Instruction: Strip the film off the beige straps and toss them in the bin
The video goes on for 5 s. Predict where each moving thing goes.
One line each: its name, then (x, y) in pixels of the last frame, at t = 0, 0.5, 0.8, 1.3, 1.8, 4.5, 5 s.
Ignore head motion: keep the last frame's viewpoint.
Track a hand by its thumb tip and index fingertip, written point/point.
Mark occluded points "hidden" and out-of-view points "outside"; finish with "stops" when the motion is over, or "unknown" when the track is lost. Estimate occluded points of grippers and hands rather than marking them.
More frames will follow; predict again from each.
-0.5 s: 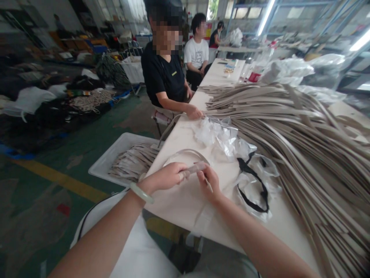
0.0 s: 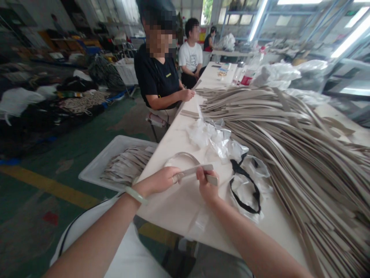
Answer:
beige strap: (183, 154) (172, 158) (189, 161) (190, 158) (181, 150) (139, 158) hidden
left hand: (179, 177)/(179, 182) (199, 168)/(198, 163) (193, 153)/(193, 155) (195, 161)/(192, 165) (180, 174)/(188, 176) (107, 141)/(109, 143) (145, 159)/(145, 158)
right hand: (199, 167)/(200, 179) (187, 177)/(189, 184) (183, 177)/(185, 184) (190, 170)/(190, 177) (195, 167)/(188, 166) unknown

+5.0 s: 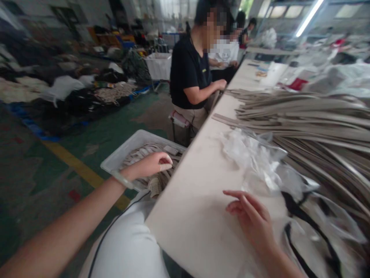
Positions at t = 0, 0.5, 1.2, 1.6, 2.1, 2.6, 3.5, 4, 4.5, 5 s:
beige strap: hidden hidden hidden hidden hidden hidden outside hidden outside (346, 265)
left hand: (173, 172)/(173, 169) outside (219, 247)/(214, 237) outside (291, 262)/(266, 245) outside outside outside outside outside
right hand: (241, 200)/(231, 195) (257, 193)/(242, 196) outside outside outside outside outside unknown

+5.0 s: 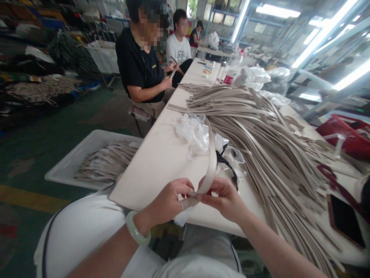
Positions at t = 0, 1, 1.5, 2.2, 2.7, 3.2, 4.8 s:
beige strap: (212, 161) (213, 181) (200, 194) (206, 217) (221, 184) (188, 208) (151, 235)
clear plastic film sleeve: (184, 214) (167, 214) (164, 216) (166, 222) (170, 223) (170, 220) (142, 247)
left hand: (199, 201)/(195, 205) (191, 204)/(187, 206) (185, 208)/(181, 208) (191, 221)/(193, 216) (192, 214)/(188, 213) (192, 204)/(197, 205) (166, 173)/(179, 177)
right hand: (196, 200)/(199, 198) (194, 192)/(181, 179) (232, 162)/(208, 165) (216, 176)/(195, 180) (237, 164)/(216, 163) (199, 187)/(179, 187) (173, 170)/(173, 176)

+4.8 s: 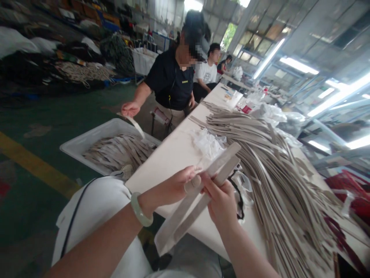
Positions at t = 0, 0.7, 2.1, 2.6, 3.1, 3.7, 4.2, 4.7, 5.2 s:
clear plastic film sleeve: (168, 236) (172, 245) hidden hidden hidden hidden hidden hidden hidden
clear plastic film sleeve: hidden hidden hidden hidden (214, 164) (202, 181) (179, 207) (172, 214) (188, 214)
left hand: (206, 176)/(204, 184) (209, 183)/(206, 201) unknown
right hand: (204, 175)/(199, 181) (211, 166)/(202, 169) unknown

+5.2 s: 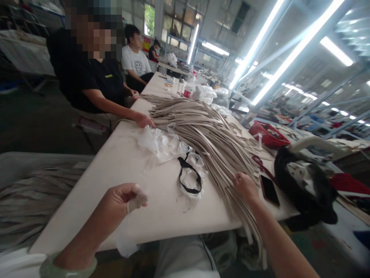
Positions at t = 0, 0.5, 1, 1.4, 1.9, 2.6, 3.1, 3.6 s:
beige strap: hidden (230, 169) (214, 159) (189, 157) (181, 165) (198, 186) (185, 202) (179, 214)
clear plastic film sleeve: (128, 236) (124, 236) (122, 241) (121, 242) (124, 249) (124, 251) (126, 246) (119, 265)
left hand: (150, 199)/(143, 203) (154, 209)/(148, 211) (155, 213)/(148, 211) (152, 225)/(148, 221) (155, 217)/(153, 216) (157, 233)/(155, 229) (157, 232)/(157, 227) (157, 244)/(160, 237)
right hand: (236, 177)/(236, 176) (238, 175)/(238, 174) (222, 167)/(225, 169) (173, 191)/(175, 184) (160, 197)/(164, 193) (182, 186)/(158, 190) (190, 177)/(166, 184) (173, 191)/(151, 199)

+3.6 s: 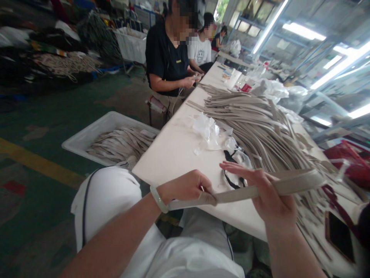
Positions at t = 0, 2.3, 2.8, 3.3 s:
beige strap: (249, 192) (204, 149) (188, 173) (176, 183)
left hand: (216, 206)/(215, 203) (191, 146)/(204, 166) (181, 134)/(186, 144) (189, 141)/(184, 153)

